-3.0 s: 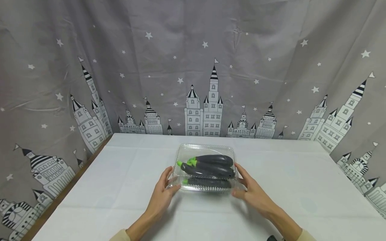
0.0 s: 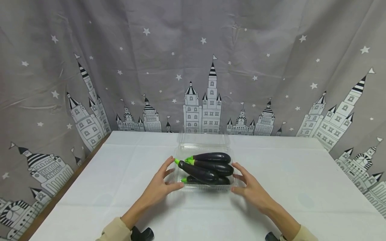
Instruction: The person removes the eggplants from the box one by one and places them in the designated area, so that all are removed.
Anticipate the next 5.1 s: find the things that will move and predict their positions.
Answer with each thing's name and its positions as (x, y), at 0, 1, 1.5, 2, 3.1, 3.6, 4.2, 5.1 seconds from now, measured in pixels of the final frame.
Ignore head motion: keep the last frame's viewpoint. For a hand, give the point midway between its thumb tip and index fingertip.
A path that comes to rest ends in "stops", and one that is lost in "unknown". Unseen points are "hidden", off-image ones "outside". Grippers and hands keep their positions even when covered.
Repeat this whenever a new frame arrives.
dark purple eggplant: (199, 173) (199, 173) (198, 172) (198, 172) (198, 172) (193, 169) (194, 162) (203, 166)
right hand: (224, 174) (204, 165) (189, 169) (185, 171) (184, 172) (183, 168) (183, 164) (191, 166)

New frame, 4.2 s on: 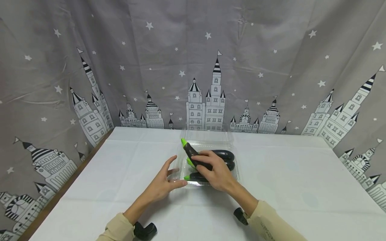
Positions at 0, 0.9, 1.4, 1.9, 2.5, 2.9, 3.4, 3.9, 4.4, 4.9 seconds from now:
dark purple eggplant: (198, 160) (206, 164) (210, 166) (218, 165) (239, 161) (248, 162) (251, 167) (249, 174) stops
right hand: (187, 162) (194, 164) (197, 166) (205, 163) (226, 158) (237, 156) (241, 161) (237, 169) stops

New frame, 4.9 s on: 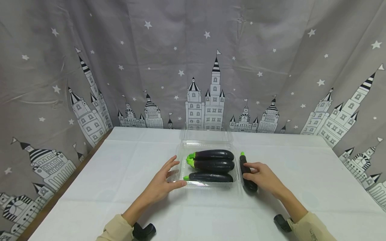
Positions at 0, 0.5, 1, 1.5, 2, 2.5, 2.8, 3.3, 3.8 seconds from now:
right hand: (236, 170) (237, 170) (237, 169) (238, 170) (238, 170) (237, 169) (237, 168) (237, 164) (227, 165)

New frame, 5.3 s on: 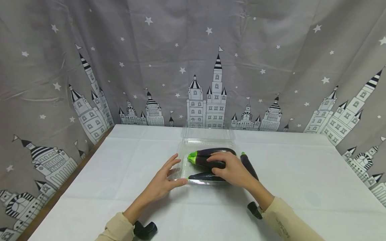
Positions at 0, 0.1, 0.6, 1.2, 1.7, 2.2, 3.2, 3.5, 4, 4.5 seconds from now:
dark purple eggplant: (212, 163) (212, 163) (212, 163) (212, 162) (211, 160) (215, 156) (224, 156) (225, 159) (226, 161) (228, 163)
right hand: (202, 165) (202, 166) (204, 167) (204, 165) (202, 164) (205, 160) (214, 155) (214, 157) (215, 159) (217, 160)

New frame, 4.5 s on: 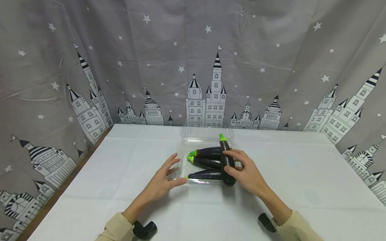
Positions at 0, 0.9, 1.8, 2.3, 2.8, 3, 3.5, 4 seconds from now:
dark purple eggplant: (227, 162) (248, 162) (261, 168) (263, 172) (260, 174) stops
right hand: (216, 160) (238, 159) (250, 162) (251, 167) stops

